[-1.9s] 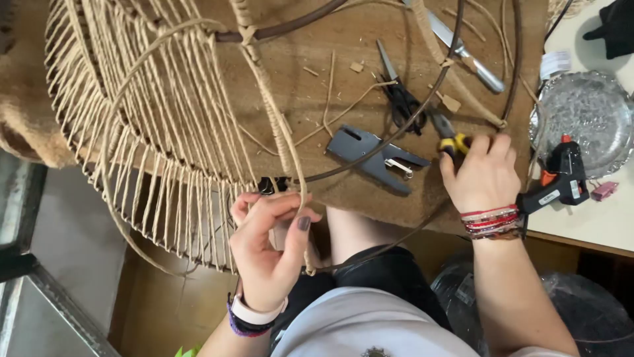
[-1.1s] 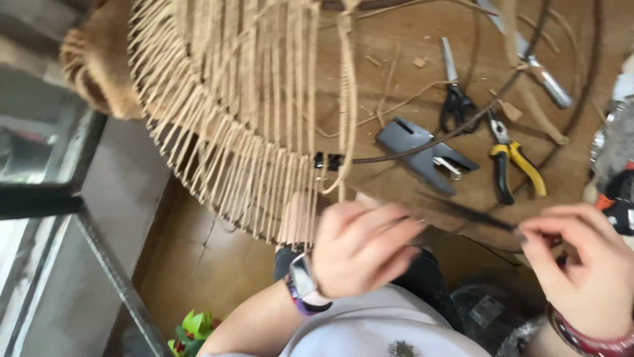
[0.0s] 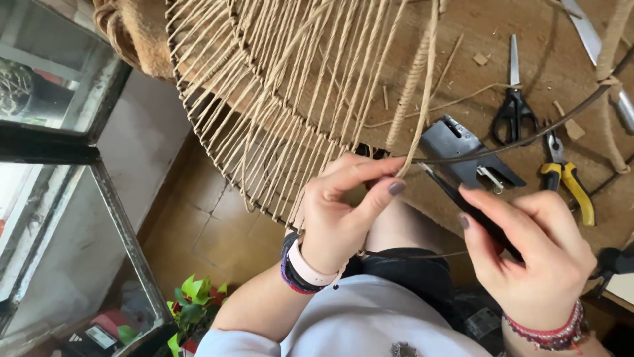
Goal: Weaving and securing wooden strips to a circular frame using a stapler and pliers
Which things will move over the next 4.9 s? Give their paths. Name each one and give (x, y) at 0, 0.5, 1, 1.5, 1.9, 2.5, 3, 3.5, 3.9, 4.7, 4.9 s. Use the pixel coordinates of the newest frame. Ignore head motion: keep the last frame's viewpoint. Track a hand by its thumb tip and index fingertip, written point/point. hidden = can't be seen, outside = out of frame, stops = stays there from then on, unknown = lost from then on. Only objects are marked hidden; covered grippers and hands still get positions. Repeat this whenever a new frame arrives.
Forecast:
black tweezers: (468, 206) (431, 170) (411, 158) (381, 139) (373, 137) (380, 136) (374, 128) (376, 139) (379, 133) (400, 156) (381, 144)
tan twisted weaving strand: (424, 109) (424, 109) (422, 107) (413, 102) (412, 100) (413, 98) (413, 97) (417, 99) (415, 101) stops
left hand: (398, 183)/(400, 163) (398, 181)/(400, 163) (381, 169)/(391, 156) (374, 167)/(381, 151) (372, 166)/(380, 153) (372, 167)/(381, 155) (373, 166)/(383, 158) (386, 170)/(369, 133) (381, 168)/(374, 129) (376, 165)/(381, 144) (374, 164)/(381, 145)
right hand: (474, 205)/(473, 190) (465, 207)/(460, 193) (457, 199)/(444, 185) (442, 193)/(437, 171) (442, 195)/(434, 174) (451, 189)/(440, 173) (446, 182)/(439, 174) (457, 186)/(442, 174) (461, 188)/(440, 176) (449, 192)/(434, 175) (450, 188)/(439, 176)

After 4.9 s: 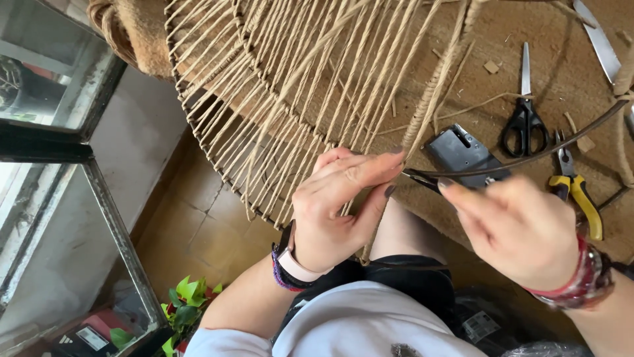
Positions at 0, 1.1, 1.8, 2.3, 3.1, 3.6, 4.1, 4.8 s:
black tweezers: (431, 182) (425, 181) (422, 182) (439, 197) (461, 191) (452, 212) (447, 206) (462, 210)
tan twisted weaving strand: (430, 111) (427, 111) (427, 112) (424, 110) (421, 112) (425, 123) (428, 124) (431, 122)
left hand: (387, 176)/(397, 158) (380, 177)/(395, 167) (377, 176)/(396, 164) (382, 173)/(392, 163) (389, 170)/(389, 170) (381, 193)/(392, 171) (387, 193)/(396, 174) (396, 185)/(404, 182)
right hand: (461, 200)/(451, 188) (462, 194)/(443, 188) (450, 200)/(442, 191) (441, 205)/(433, 189) (482, 209)/(483, 198) (465, 216)/(461, 204) (463, 212)/(458, 202) (462, 215)/(453, 197)

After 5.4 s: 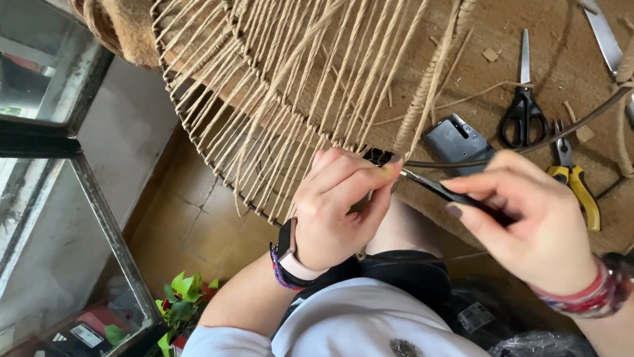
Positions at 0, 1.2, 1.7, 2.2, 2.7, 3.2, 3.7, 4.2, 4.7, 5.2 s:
black tweezers: (456, 197) (445, 190) (442, 193) (446, 194) (450, 196) (448, 195) (443, 191) (429, 181) (474, 183) (520, 130)
left hand: (393, 171)/(397, 172) (394, 171)/(396, 174) (392, 172)/(397, 171) (394, 175)/(397, 176) (392, 176)/(400, 173) (388, 175)/(397, 170) (382, 174)/(390, 169) (397, 184)/(398, 167) (396, 167)/(394, 168) (387, 176)/(394, 180)
right hand: (458, 207)/(449, 186) (458, 208)/(445, 186) (455, 211)/(442, 191) (455, 211)/(442, 190) (454, 210)/(443, 190) (451, 205)/(445, 184) (447, 197)/(439, 181) (456, 192)/(445, 186) (491, 206)/(489, 201) (528, 149)/(526, 121)

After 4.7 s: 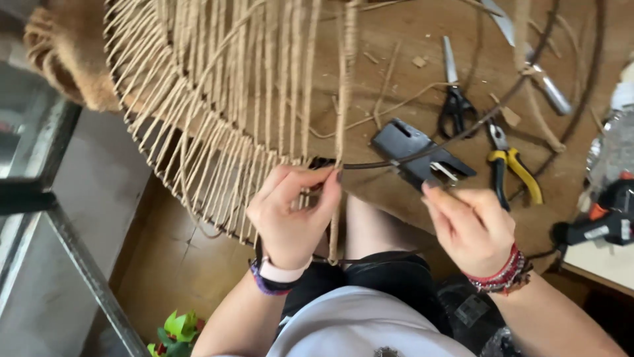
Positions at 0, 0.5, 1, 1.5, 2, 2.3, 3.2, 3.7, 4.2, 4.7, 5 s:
black tweezers: (414, 177) (454, 123) (428, 115) stops
gray plier stapler: (418, 154) (418, 154) (420, 162) (487, 203) (370, 201) (359, 195) (359, 196) (348, 192) (337, 188) (405, 170) (398, 137)
tan twisted weaving strand: (343, 109) (346, 123) (342, 119) (331, 118) (332, 121) (333, 116) (339, 113) (344, 112) (347, 110) (352, 108) (353, 114)
left hand: (335, 172)/(331, 172) (324, 180)/(332, 183) (323, 184)/(333, 181) (295, 185)/(312, 188) (300, 192)/(308, 197) (296, 184)/(307, 189) (301, 182)/(308, 183) (307, 183)/(313, 184) (308, 181)/(316, 189) (330, 190)/(337, 171) (341, 184)/(337, 177)
right hand: (434, 195)/(430, 191) (465, 139)/(457, 115) (430, 209)/(464, 173) (448, 249)/(431, 225) (374, 220)/(371, 189) (373, 216)/(374, 182) (373, 218)/(383, 190) (381, 210)/(390, 190) (378, 222)/(385, 185) (427, 200)/(459, 162) (429, 174)/(453, 146)

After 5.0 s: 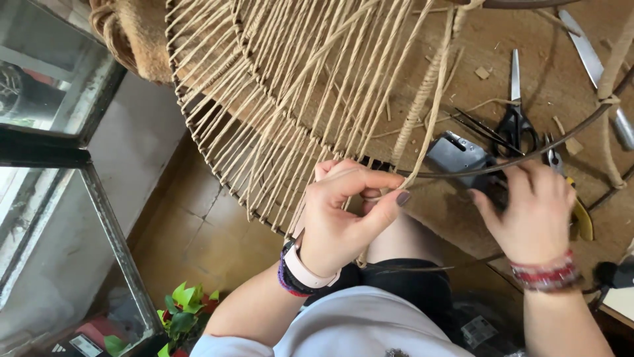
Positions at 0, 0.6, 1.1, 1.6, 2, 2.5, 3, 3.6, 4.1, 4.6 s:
gray plier stapler: (468, 165) (468, 165) (468, 165) (468, 165) (468, 165) (468, 165) (494, 200) (418, 206) (404, 200) (415, 205)
tan twisted weaving strand: (432, 124) (440, 116) (442, 114) (434, 116) (434, 115) (425, 123) (428, 124) (422, 113) (414, 108) (416, 103)
left hand: (405, 194)/(401, 186) (411, 188)/(418, 175) (415, 189)/(419, 176) (392, 185)/(400, 187) (384, 183)/(388, 189) (389, 190)/(393, 198) (395, 193)/(405, 199) (369, 189)/(373, 191) (352, 179)/(362, 180) (355, 174)/(359, 180)
right hand: (476, 193)/(508, 168) (419, 195)/(431, 178) (428, 191)/(441, 168) (412, 176)/(416, 182) (404, 176)/(407, 180) (483, 201)/(488, 188) (486, 237)/(524, 209) (411, 226)/(419, 191) (406, 226)/(415, 194) (404, 227)/(413, 202)

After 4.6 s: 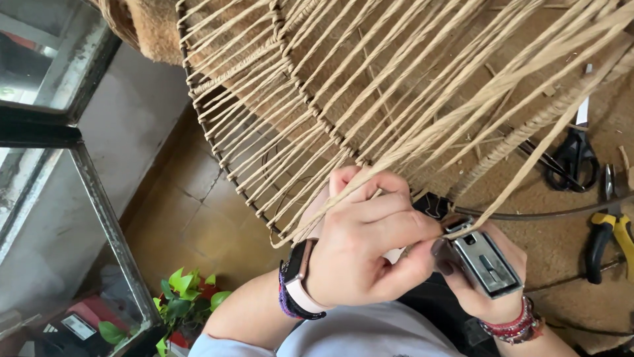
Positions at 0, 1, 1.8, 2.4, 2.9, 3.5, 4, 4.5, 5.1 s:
gray plier stapler: (484, 261) (490, 267) (512, 207) (512, 207) (512, 207) (512, 207) (512, 207) (512, 207) (506, 200)
yellow and black pliers: (612, 222) (612, 222) (612, 214) outside (522, 279) (519, 280) (531, 283) (556, 265) (594, 207)
tan twisted weaving strand: (533, 162) (538, 168) (526, 171) (540, 172) (540, 178) (545, 176) (526, 169) (518, 184) (532, 180)
left hand: (434, 236)/(435, 241) (445, 244)/(456, 252) (485, 252)/(488, 246) (481, 253)/(502, 246) (475, 247)/(493, 253) (487, 242)/(501, 243) (453, 237)/(471, 238) (466, 251)/(461, 254) (486, 259)/(480, 263)
right hand: (444, 262)/(457, 234) (467, 282)/(487, 235) (575, 228)/(627, 217) (621, 274)/outside (530, 305)/(532, 261) (526, 308)/(530, 262) (532, 303)/(520, 280) (548, 281)/(569, 271) (496, 238)/(547, 195)

